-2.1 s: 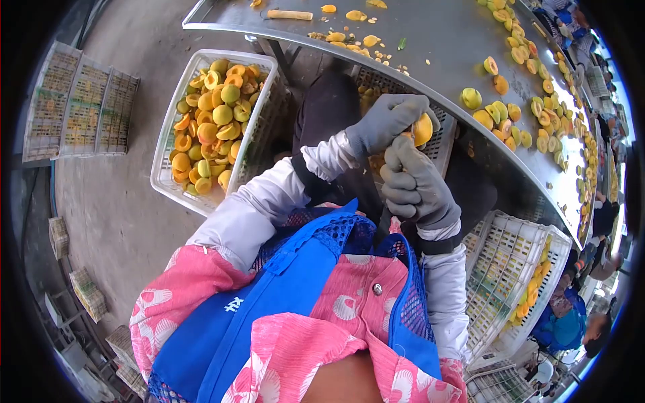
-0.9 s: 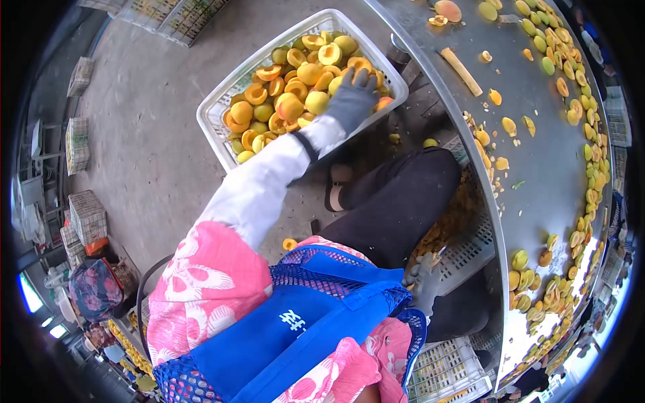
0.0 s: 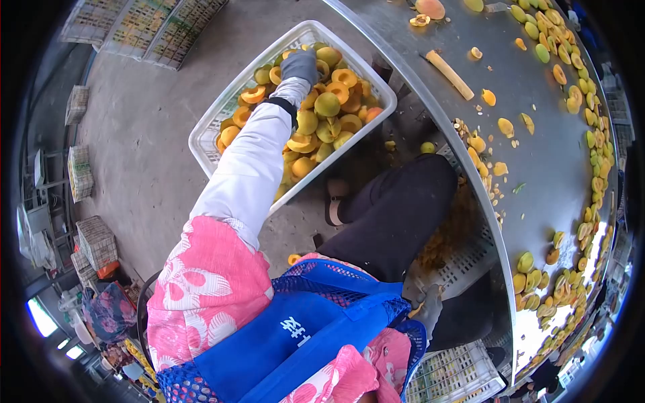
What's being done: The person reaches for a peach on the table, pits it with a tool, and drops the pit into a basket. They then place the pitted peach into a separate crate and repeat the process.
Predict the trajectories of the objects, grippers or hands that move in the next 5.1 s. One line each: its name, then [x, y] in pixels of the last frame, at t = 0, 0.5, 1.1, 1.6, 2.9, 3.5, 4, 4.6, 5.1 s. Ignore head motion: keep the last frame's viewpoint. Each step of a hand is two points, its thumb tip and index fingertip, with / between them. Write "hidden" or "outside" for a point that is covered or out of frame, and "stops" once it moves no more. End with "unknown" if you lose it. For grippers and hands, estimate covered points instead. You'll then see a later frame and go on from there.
pitting tool with wooden handle: hidden hidden hidden [484, 324] [491, 323] [492, 328] [481, 342] [468, 342] [456, 342]
yellow-green peach half: [525, 262] [525, 262] [525, 262] [525, 262] [505, 319] [506, 325] [504, 330] [487, 321] [480, 319]
left hand: [317, 69]/[311, 60] [374, 114]/[376, 97] [291, 160]/[288, 144] [362, 197]/[360, 191] [523, 319]/[516, 317] [520, 323]/[518, 322] [516, 339]/[514, 328] [509, 318]/[498, 318] [504, 319]/[485, 323]
right hand: [437, 286]/[427, 290] [433, 285]/[425, 292] [437, 296]/[427, 300] [475, 327]/[471, 320] [484, 324]/[481, 319] [486, 330]/[486, 323] [480, 341]/[482, 326] [478, 340]/[453, 346] [477, 332]/[451, 344]

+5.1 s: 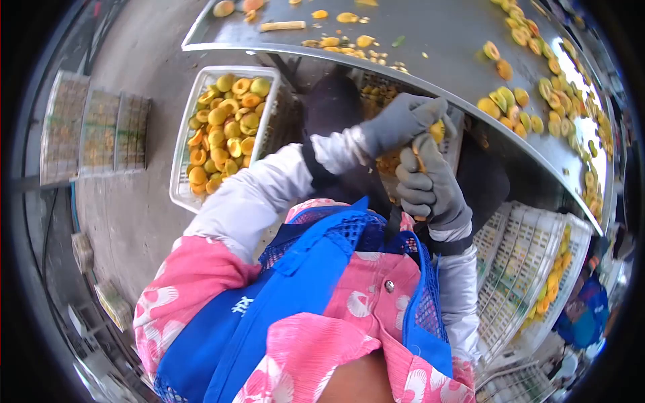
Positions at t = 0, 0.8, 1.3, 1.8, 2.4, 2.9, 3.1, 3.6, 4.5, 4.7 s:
pitting tool with wooden handle: [418, 159] [391, 162] [395, 174] [419, 148] [449, 140] [478, 133] [473, 129] [468, 134] [477, 153] [475, 151]
yellow-green peach half: [435, 131] [229, 147] hidden hidden hidden hidden hidden hidden hidden hidden
green-skinned peach half: [498, 102] [498, 102] [498, 102] [498, 102] [502, 91] [477, 113] [481, 112] [482, 116] [491, 119] [485, 122]
left hand: [445, 102]/[448, 131] [233, 149]/[225, 142] [195, 159]/[190, 158] [255, 88]/[254, 82] [507, 97]/[506, 93] [478, 116]/[482, 100] [485, 111]/[487, 102] [487, 96]/[497, 109] [502, 104]/[488, 112] [496, 105]/[489, 123]
right hand: [428, 132]/[415, 164] [395, 147]/[388, 170] [398, 158]/[389, 179] [425, 138]/[406, 160] [487, 149]/[470, 159] [469, 134]/[455, 139] [461, 131]/[451, 134] [455, 133]/[446, 137] [488, 129]/[468, 157] [488, 131]/[469, 159]

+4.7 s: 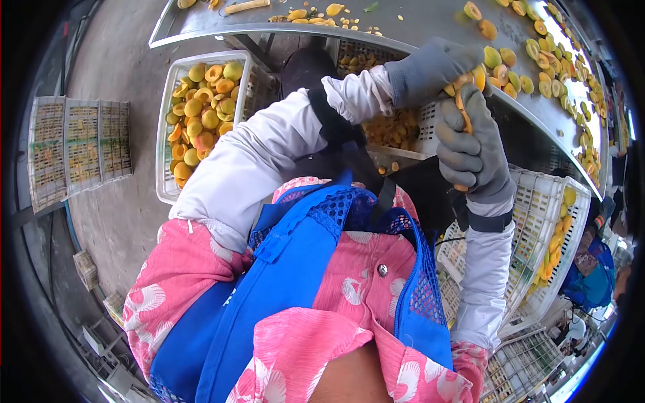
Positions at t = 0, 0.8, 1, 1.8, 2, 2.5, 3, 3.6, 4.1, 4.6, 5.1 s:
pitting tool with wooden handle: [463, 109] [411, 107] [395, 100] [401, 121] [395, 128] [478, 126] [503, 92] [481, 105] [470, 110] [432, 111] [379, 109]
green-skinned peach half: [472, 79] [425, 76] [348, 60] hidden hidden hidden hidden hidden hidden hidden hidden
large yellow peach half: [475, 69] [475, 69] [475, 69] [475, 69] [475, 69] [467, 42] [488, 71] [490, 79] [478, 86] [450, 91] [402, 84]
left hand: [482, 59]/[476, 80] [406, 49]/[427, 69] [316, 42]/[338, 45] [213, 69]/[210, 66] [395, 39]/[398, 31] [475, 50]/[474, 39] [496, 76]/[501, 62] [504, 52]/[503, 67] [494, 56]/[496, 85] [459, 69]/[462, 85] [396, 65]/[400, 81]
right hand: [475, 86]/[457, 118] [420, 85]/[411, 123] [399, 89]/[389, 120] [391, 132]/[400, 134] [394, 133]/[403, 135] [471, 127]/[467, 127] [496, 96]/[484, 98] [467, 105]/[470, 104] [473, 100]/[451, 132] [443, 100]/[436, 130] [386, 97]/[377, 126]

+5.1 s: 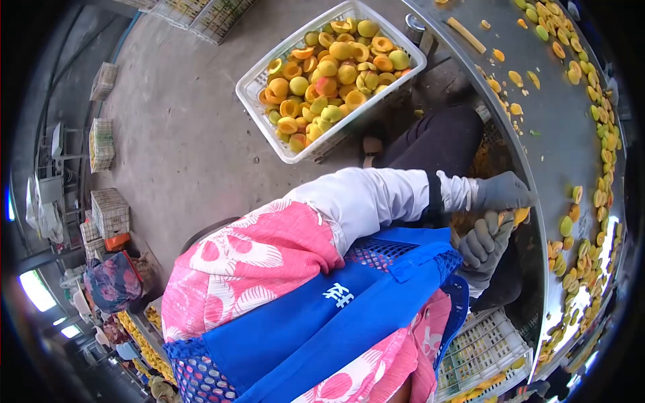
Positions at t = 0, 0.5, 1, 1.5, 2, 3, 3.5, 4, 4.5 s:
pitting tool with wooden handle: [501, 219] [486, 227] [476, 232] [473, 227] [506, 252] [546, 259] [538, 257] [543, 262] [536, 261]
large yellow peach half: [520, 214] [300, 71] hidden hidden hidden hidden hidden hidden hidden
orange-fleshed peach half: [577, 193] [577, 193] [577, 193] [577, 193] [577, 193] [554, 251] [555, 256] [565, 260] [554, 258]
left hand: [531, 204]/[521, 211] [309, 61]/[297, 64] [291, 101]/[281, 98] [321, 75]/[318, 77] [556, 184]/[555, 179] [554, 255]/[564, 249] [574, 241]/[564, 253] [581, 248]/[575, 253] [574, 244]/[560, 254]
right hand: [509, 214]/[493, 229] [498, 220]/[483, 225] [487, 225]/[472, 228] [485, 224]/[470, 223] [506, 255]/[489, 249] [544, 256]/[535, 252] [533, 252]/[532, 252] [537, 254]/[537, 253] [529, 254]/[533, 251]

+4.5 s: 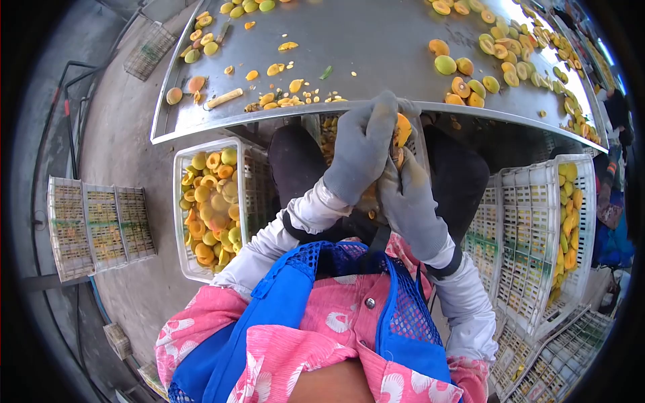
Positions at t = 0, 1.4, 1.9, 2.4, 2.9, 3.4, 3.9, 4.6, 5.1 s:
pitting tool with wooden handle: [398, 154] [362, 162] [427, 164] [453, 125] [415, 136] [399, 146] [403, 141] [379, 150] [379, 156]
orange-fleshed peach half: [401, 129] [232, 193] hidden hidden hidden hidden hidden hidden hidden
round green peach half: [445, 65] [445, 65] [445, 65] [433, 72] [410, 119] [392, 129] [387, 123] stops
left hand: [386, 97]/[410, 113] [233, 196]/[222, 188] [430, 78]/[440, 57] [437, 66]/[442, 65] [397, 93]/[427, 95] [365, 84]/[410, 116] [392, 130]/[391, 90] [375, 107]/[387, 117] [385, 110]/[387, 122]
right hand: [377, 164]/[386, 153] [358, 164]/[360, 193] [418, 162]/[408, 173] [447, 127]/[436, 136] [402, 142]/[399, 154] [391, 157]/[404, 146] [386, 153]/[394, 150] [364, 151]/[362, 165] [372, 148]/[366, 181]

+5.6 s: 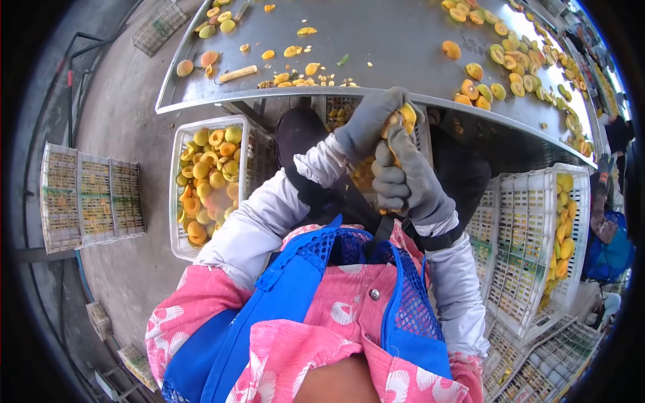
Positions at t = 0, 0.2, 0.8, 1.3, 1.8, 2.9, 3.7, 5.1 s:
pitting tool with wooden handle: [393, 149] [393, 151] [391, 150] [363, 149] [379, 138] [455, 126] [438, 113] [408, 150]
round green peach half: [404, 118] [405, 120] [409, 117] [370, 125] [206, 165] hidden hidden hidden
orange peach half: [451, 49] [451, 49] [451, 49] [451, 49] [451, 49] [449, 57] [443, 98] [423, 128]
left hand: [407, 95]/[417, 116] [407, 100]/[410, 117] [409, 99]/[410, 113] [361, 101]/[378, 116] [215, 165]/[208, 166] [456, 57]/[455, 54] [438, 83]/[449, 85] [432, 110]/[429, 131]
right hand: [399, 127]/[392, 162] [398, 129]/[390, 162] [398, 127]/[391, 161] [367, 132]/[364, 162] [375, 140]/[383, 151] [450, 123]/[442, 133] [434, 122]/[415, 133] [424, 134]/[408, 170]

